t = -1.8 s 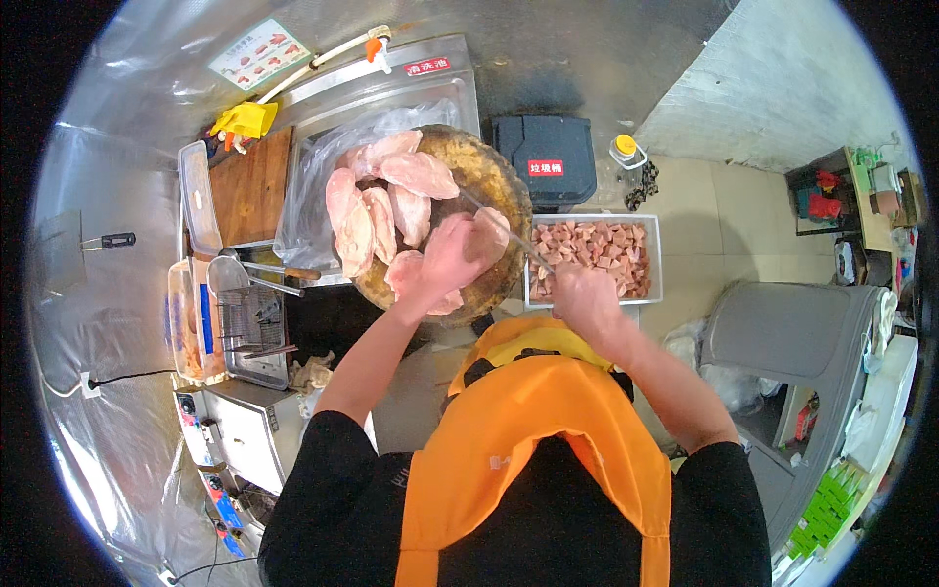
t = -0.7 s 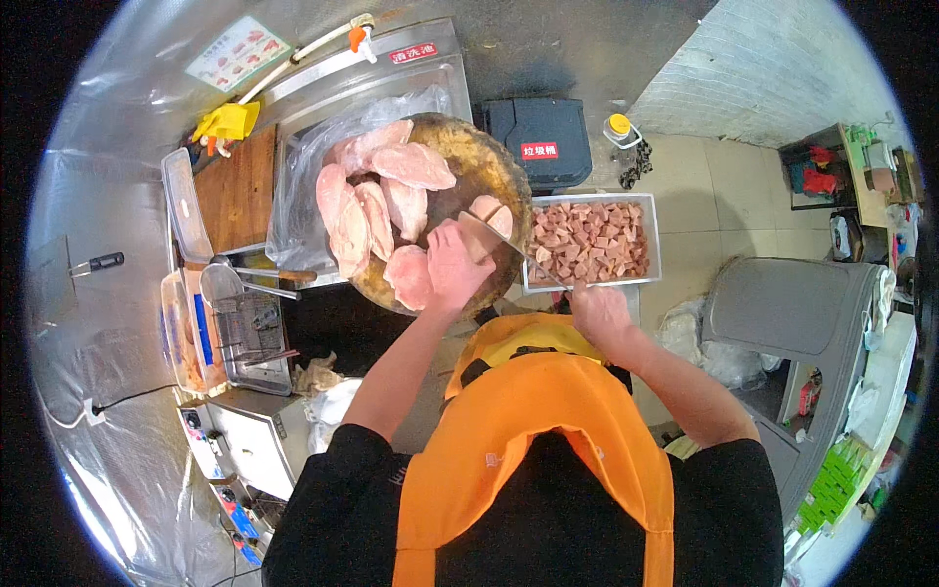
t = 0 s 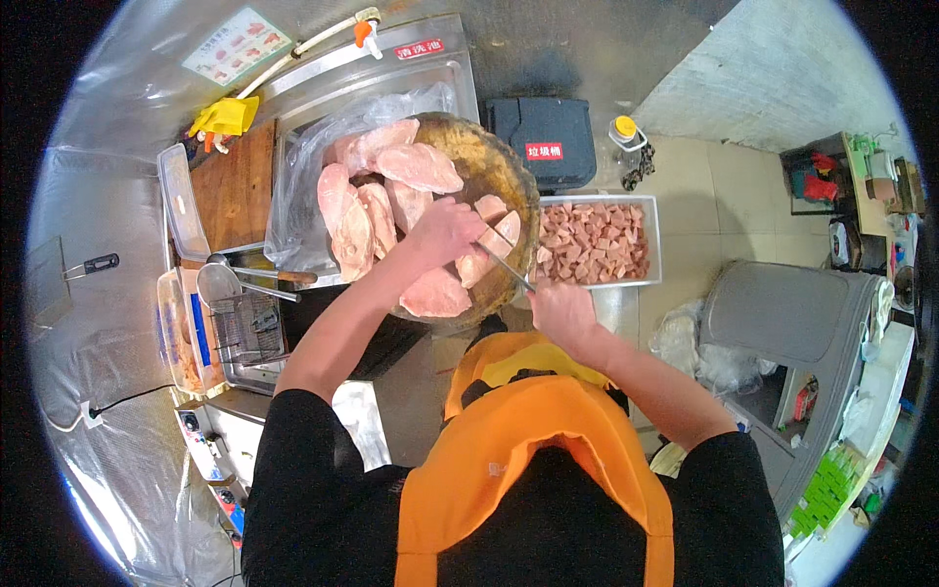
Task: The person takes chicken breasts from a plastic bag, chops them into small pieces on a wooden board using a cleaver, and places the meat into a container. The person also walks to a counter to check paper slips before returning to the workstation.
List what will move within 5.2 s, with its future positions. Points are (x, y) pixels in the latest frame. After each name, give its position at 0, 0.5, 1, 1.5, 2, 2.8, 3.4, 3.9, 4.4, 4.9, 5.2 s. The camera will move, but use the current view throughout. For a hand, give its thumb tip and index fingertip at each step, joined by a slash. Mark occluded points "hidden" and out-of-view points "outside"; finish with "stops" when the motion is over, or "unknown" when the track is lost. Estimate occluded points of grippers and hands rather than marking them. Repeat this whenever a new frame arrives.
steel cleaver: (497, 261) (483, 251) (638, 283) (652, 243) (548, 247) (483, 257) (500, 272) (487, 268) (541, 230) (490, 235) (481, 227)
raw chicken breast: (487, 241) (484, 232) (542, 223) hidden hidden hidden hidden hidden hidden hidden hidden
raw chicken breast: (436, 295) (436, 295) (436, 295) (452, 292) (461, 270) (456, 268) (456, 250) (469, 265) (496, 244) stops
left hand: (479, 255)/(471, 237) (479, 269)/(439, 209) (530, 261)/(528, 195) (415, 301)/(429, 258) (443, 283)/(429, 258) (473, 271)/(462, 247) (480, 271)/(471, 262) (477, 287)/(450, 221) (520, 246)/(469, 219) (500, 270)/(491, 246) (503, 280)/(498, 253)
right hand: (541, 300)/(545, 302) (535, 301)/(534, 301) (659, 334)/(669, 345) (672, 291)/(682, 300) (594, 288)/(610, 291) (532, 276)/(538, 277) (531, 289)/(545, 284) (558, 300)/(565, 299) (582, 277)/(597, 281) (566, 287)/(565, 287) (539, 274)/(540, 273)

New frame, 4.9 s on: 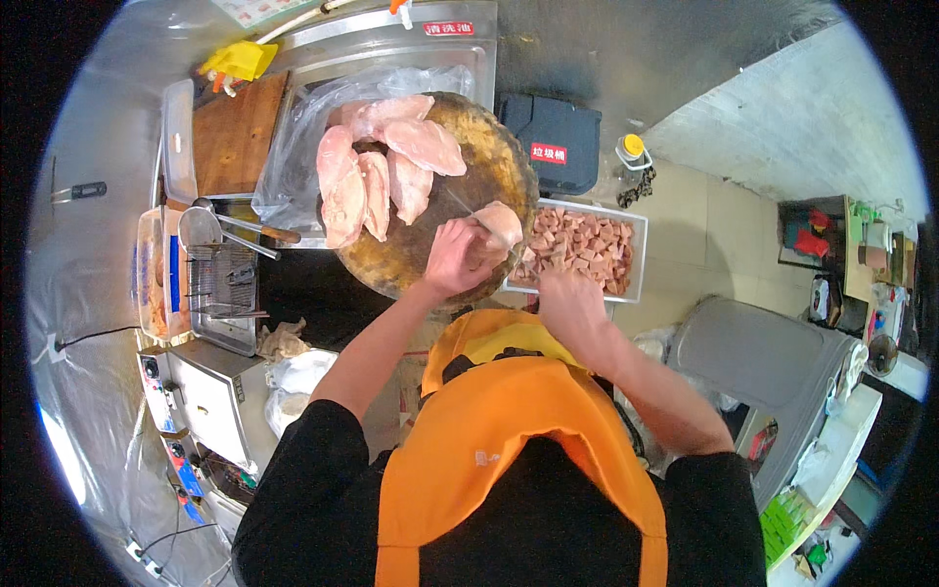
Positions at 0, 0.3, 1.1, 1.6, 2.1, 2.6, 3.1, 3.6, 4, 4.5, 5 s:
steel cleaver: (484, 225) (476, 215) (491, 265) (545, 203) (659, 259) (604, 229) (544, 233) (481, 235) (456, 243) (423, 226) (496, 264)
raw chicken breast: (425, 145) (425, 145) (425, 145) (425, 145) (425, 145) (447, 152) (458, 221) (449, 241) (445, 240) (441, 234) (451, 241)
left hand: (487, 262)/(483, 235) (489, 272)/(489, 244) (469, 275)/(467, 257) (477, 268)/(482, 207) (493, 180)/(510, 161) (433, 172)/(443, 139) (469, 251)/(450, 224) (460, 275)/(455, 256) (462, 277)/(456, 258) (464, 273)/(456, 259) (451, 275)/(453, 247)
right hand: (550, 289)/(549, 290) (526, 272)/(526, 272) (539, 318)/(543, 320) (568, 273)/(584, 288) (660, 316)/(665, 330) (622, 285)/(631, 295) (568, 285)/(582, 292) (533, 280)/(548, 284) (518, 286)/(530, 286) (479, 263)/(488, 265) (572, 310)/(581, 306)

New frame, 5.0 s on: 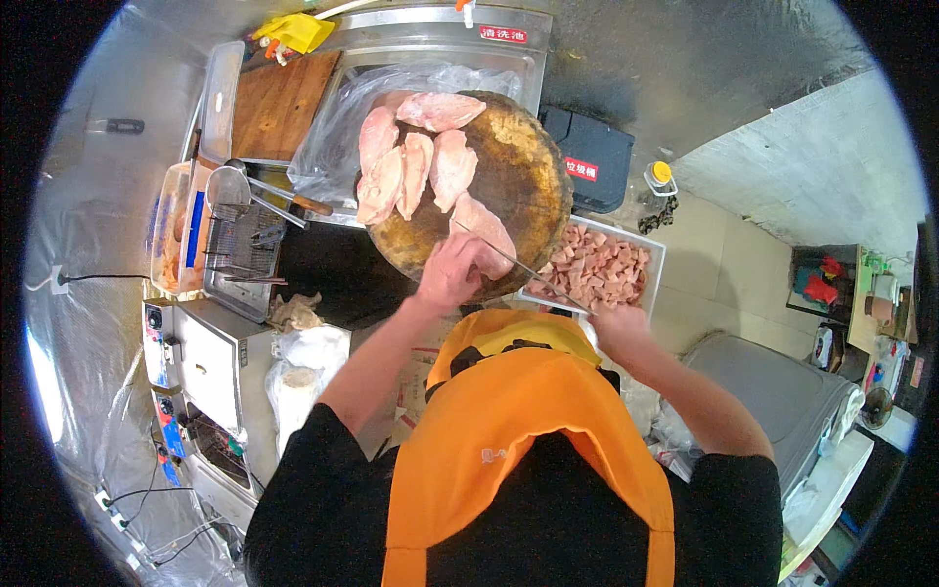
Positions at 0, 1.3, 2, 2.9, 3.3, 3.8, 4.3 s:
steel cleaver: (521, 266) (526, 217) (493, 219) (658, 270) (604, 226) (596, 225) (503, 221)
raw chicken breast: (483, 236) (517, 223) (516, 227) hidden hidden hidden hidden
raw chicken breast: (452, 169) (452, 169) (452, 169) (453, 157) (461, 169) (498, 209) (497, 223)
left hand: (476, 271)/(482, 243) (503, 257)/(501, 231) (501, 271)/(495, 243) (464, 187)/(440, 165) (470, 163)/(442, 153) (500, 249)/(515, 225) (492, 261)/(494, 237)
right hand: (589, 319)/(598, 316) (567, 276)/(574, 280) (541, 271)/(547, 273) (661, 320)/(668, 332) (624, 284)/(636, 294) (617, 282)/(629, 292) (543, 270)/(560, 279)

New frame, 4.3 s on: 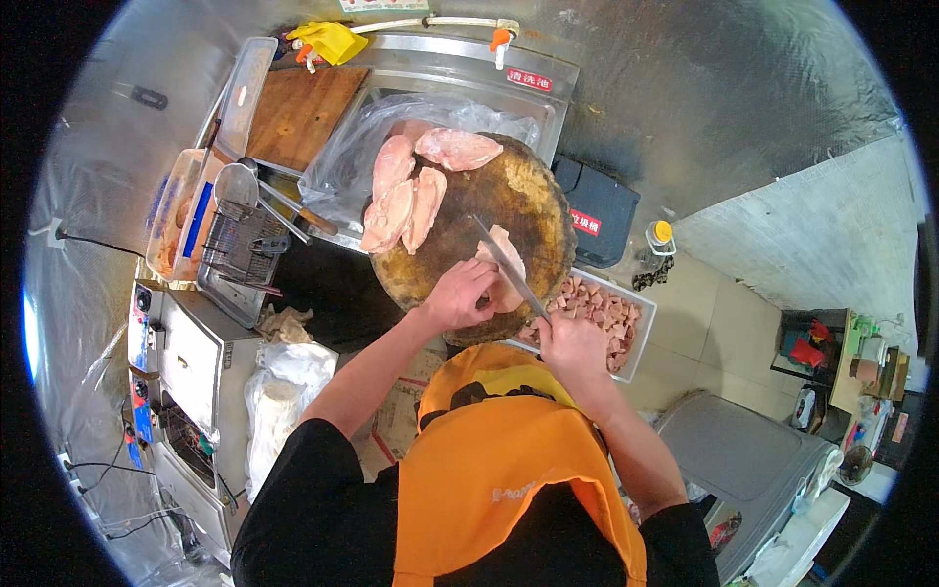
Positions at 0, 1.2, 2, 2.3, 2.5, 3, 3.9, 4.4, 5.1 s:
steel cleaver: (508, 269) (511, 278) (581, 356) (566, 285) (554, 270) (523, 261) (515, 284) (516, 279) (569, 277)
left hand: (491, 305)/(496, 282) (485, 263)/(482, 250) (484, 293)/(511, 232) (530, 290)/(498, 239) (522, 284)/(500, 248) (514, 288)/(513, 265) (503, 287)/(494, 252) (509, 286)/(513, 226) (495, 307)/(525, 238)
right hand: (540, 321)/(555, 332) (528, 314)/(543, 325) (606, 397)/(618, 405) (583, 338)/(594, 352) (576, 328)/(588, 340) (548, 313)/(563, 322) (531, 323)/(540, 331) (525, 318)/(540, 327) (582, 311)/(593, 320)

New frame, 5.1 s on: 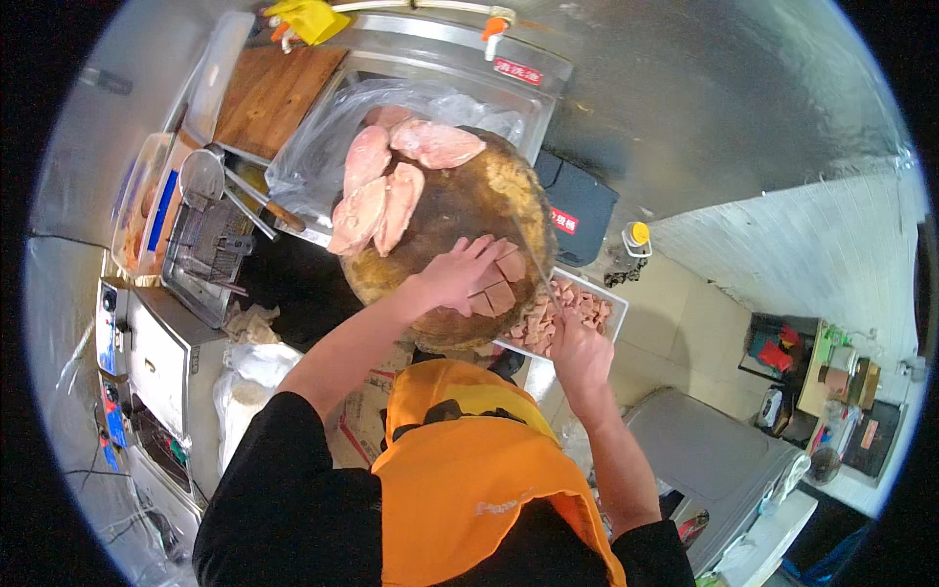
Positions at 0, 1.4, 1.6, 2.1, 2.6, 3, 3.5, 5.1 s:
steel cleaver: (546, 285) (536, 293) (505, 275) (461, 255) (472, 288) (468, 281) (474, 286) (471, 232)
raw chicken breast: (399, 207) (456, 268) (458, 268) (459, 267) (456, 280) (455, 270) (456, 271) (470, 271)
left hand: (467, 312)/(501, 241) (437, 296)/(450, 278) (445, 299)/(455, 279) (452, 294)/(458, 263) (453, 282)/(447, 257) (457, 285)/(450, 259) (454, 275)/(470, 236) (453, 302)/(456, 287)
right hand: (558, 321)/(568, 330) (553, 345)/(564, 345) (531, 330)/(544, 339) (492, 312)/(503, 319) (490, 323)/(505, 334) (483, 320)/(500, 329) (498, 331)/(513, 338) (500, 285)/(516, 296)

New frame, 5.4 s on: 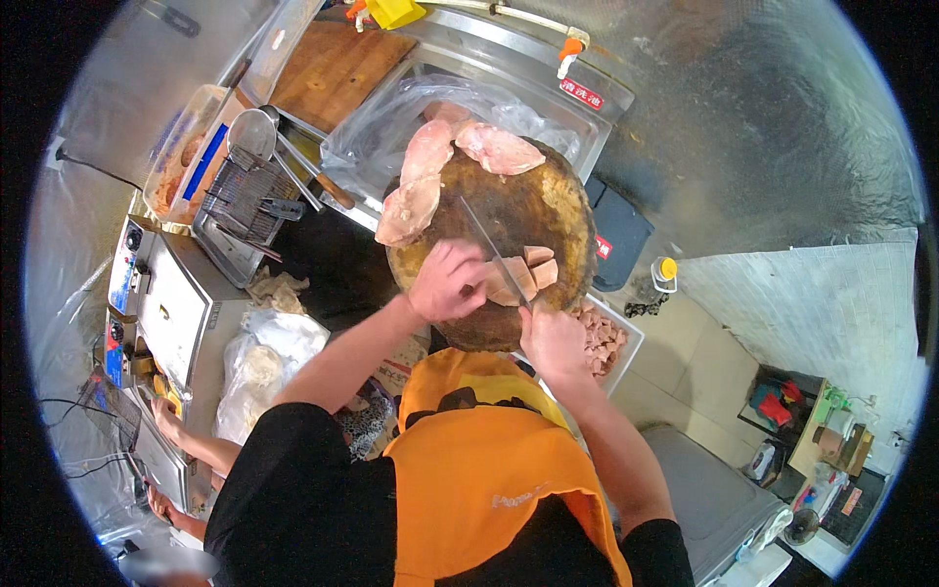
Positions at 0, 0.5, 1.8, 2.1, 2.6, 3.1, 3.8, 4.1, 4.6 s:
steel cleaver: (493, 252) (513, 284) (652, 354) (634, 345) (572, 284) (514, 257) (519, 272) (518, 285) (519, 290)
raw chicken breast: (499, 148) (499, 148) (499, 148) (508, 172) (506, 267) stops
left hand: (483, 285)/(484, 270) (501, 294)/(486, 260) (519, 207)/(528, 186) (510, 182)/(508, 167) (490, 286)/(495, 266) (496, 299)/(504, 281) (495, 267)/(496, 238) (493, 266)/(487, 248) (497, 268)/(492, 251)
right hand: (523, 313)/(537, 319) (523, 317)/(535, 326) (651, 400)/(655, 410) (632, 396)/(639, 406) (588, 338)/(599, 348) (539, 311)/(553, 320) (534, 312)/(547, 321) (531, 320)/(546, 335) (528, 321)/(542, 333)

